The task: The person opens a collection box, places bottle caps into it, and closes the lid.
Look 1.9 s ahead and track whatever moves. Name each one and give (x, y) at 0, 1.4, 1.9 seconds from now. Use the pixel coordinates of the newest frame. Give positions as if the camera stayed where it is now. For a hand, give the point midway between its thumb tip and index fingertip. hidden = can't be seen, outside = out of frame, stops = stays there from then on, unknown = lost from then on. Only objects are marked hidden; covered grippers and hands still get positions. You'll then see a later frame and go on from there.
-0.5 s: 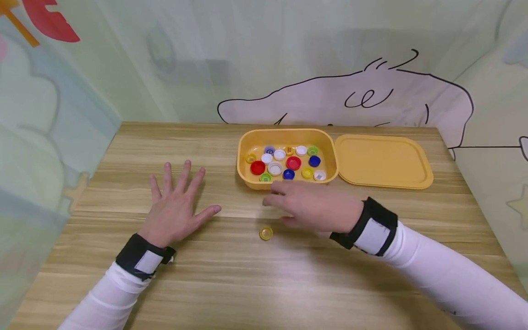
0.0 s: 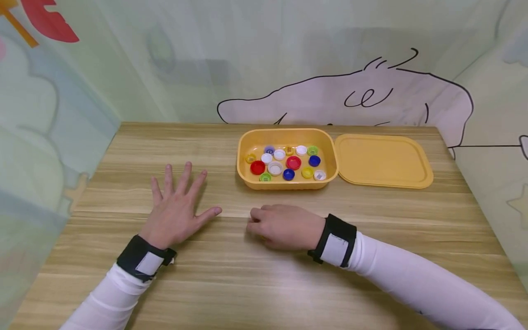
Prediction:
right hand: (261, 236) (300, 165) (305, 156)

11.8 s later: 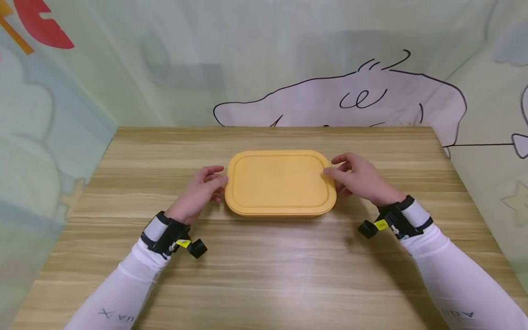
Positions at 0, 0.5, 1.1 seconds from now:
left hand: (233, 172) (241, 160) (237, 180)
right hand: (332, 168) (326, 158) (333, 179)

